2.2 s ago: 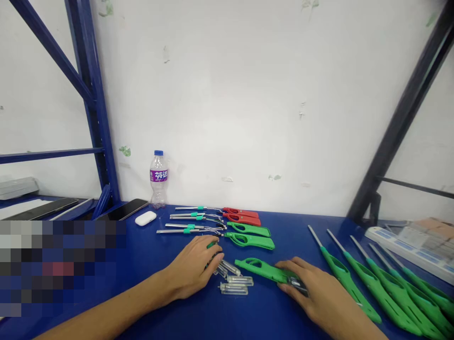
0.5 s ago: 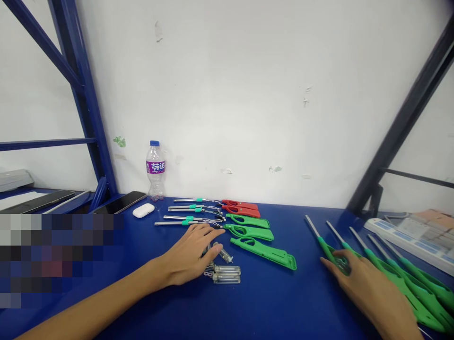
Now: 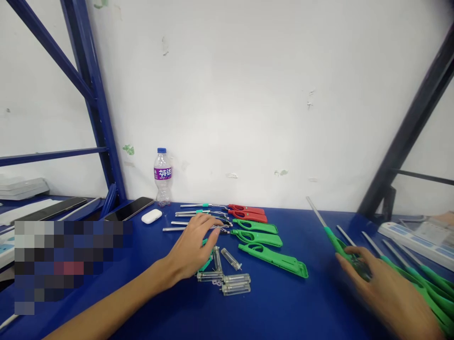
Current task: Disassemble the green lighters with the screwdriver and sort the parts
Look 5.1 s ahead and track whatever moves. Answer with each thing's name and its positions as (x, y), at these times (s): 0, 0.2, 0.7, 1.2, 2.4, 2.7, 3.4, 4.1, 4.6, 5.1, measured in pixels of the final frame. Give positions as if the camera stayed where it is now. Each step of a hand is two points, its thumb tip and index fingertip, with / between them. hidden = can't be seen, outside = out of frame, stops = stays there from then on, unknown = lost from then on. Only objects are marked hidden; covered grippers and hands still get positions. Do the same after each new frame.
small purple-handled screwdriver: (360, 265) (342, 261) (290, 247) (287, 247) (343, 238) (351, 270) (294, 271) (279, 284) (282, 277) (282, 279)
green long-nozzle lighter: (348, 256) (271, 254) (238, 241) (231, 244) (232, 248) (213, 321) (217, 317) stops
left hand: (217, 228)/(224, 226) (229, 250)/(246, 228) (224, 249)/(219, 241) (225, 250)/(215, 254) (211, 256)/(219, 245) (186, 335)/(199, 312) (212, 327)/(216, 306) (204, 335)/(207, 316) (203, 338)/(205, 321) unknown
right hand: (338, 255)/(342, 252) (279, 265)/(275, 256) (258, 244)/(261, 249) (265, 241)/(257, 234) (337, 208)/(312, 223) (359, 256)/(370, 303) (296, 254)/(304, 294) (277, 268)/(272, 268) (279, 270)/(272, 267) (288, 269)/(277, 261)

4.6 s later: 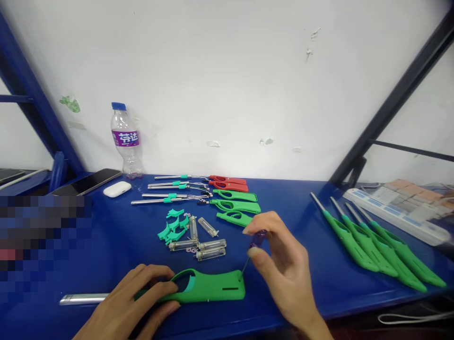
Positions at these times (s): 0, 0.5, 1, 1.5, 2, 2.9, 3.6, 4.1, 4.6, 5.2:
small purple-handled screwdriver: (254, 246) (254, 247) (255, 250) (252, 244) (253, 251) (251, 246) (247, 261) (273, 236) (260, 267) (252, 263)
right hand: (252, 239)/(245, 236) (262, 237)/(251, 230) (245, 253)/(249, 239) (249, 248)/(249, 226) (255, 246)/(253, 237) (246, 250)/(250, 230) (248, 258)/(248, 247) (279, 246)/(264, 238) (246, 261)/(243, 277) (240, 262)/(239, 271)

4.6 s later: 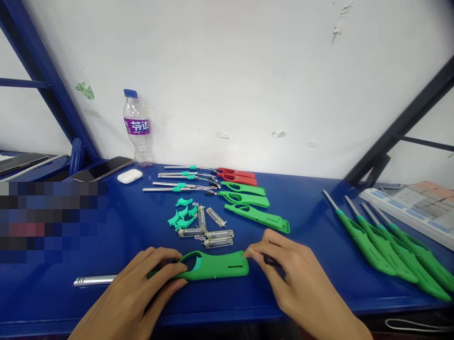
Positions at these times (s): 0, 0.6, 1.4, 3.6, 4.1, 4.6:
small purple-handled screwdriver: (269, 260) (260, 255) (257, 250) hidden hidden (238, 228)
left hand: (183, 284)/(190, 264) (180, 285)/(189, 266) (174, 277)/(193, 263) unknown
right hand: (255, 252)/(251, 268) (248, 253)/(246, 262) (250, 248)/(244, 253) unknown

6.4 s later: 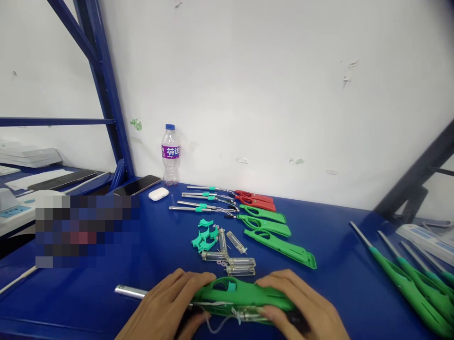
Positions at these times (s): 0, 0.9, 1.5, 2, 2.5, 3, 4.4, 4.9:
small purple-handled screwdriver: hidden (334, 309) outside outside outside (299, 335) outside outside
green long-nozzle lighter: hidden (218, 295) (215, 295) (214, 290) (233, 293) (229, 289) (228, 293) (224, 290)
green lighter casing half: hidden (295, 289) (286, 280) stops

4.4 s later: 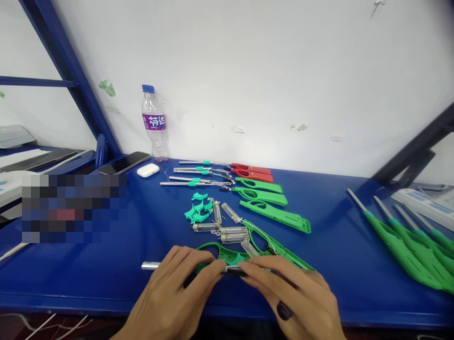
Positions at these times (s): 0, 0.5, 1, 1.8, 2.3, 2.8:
small purple-handled screwdriver: (284, 310) (280, 303) (283, 299) (332, 290) (314, 285) (307, 288)
green lighter casing half: (279, 249) (279, 249) (279, 249) (293, 262) (282, 253) (276, 250)
left hand: (209, 271)/(224, 265) (201, 275)/(226, 262) (204, 271)/(223, 260) (210, 270)/(222, 255) stops
right hand: (258, 274)/(243, 268) (250, 276)/(240, 266) (250, 273)/(248, 249) (298, 270)/(293, 262) (290, 262)/(280, 258) (298, 268)/(282, 255)

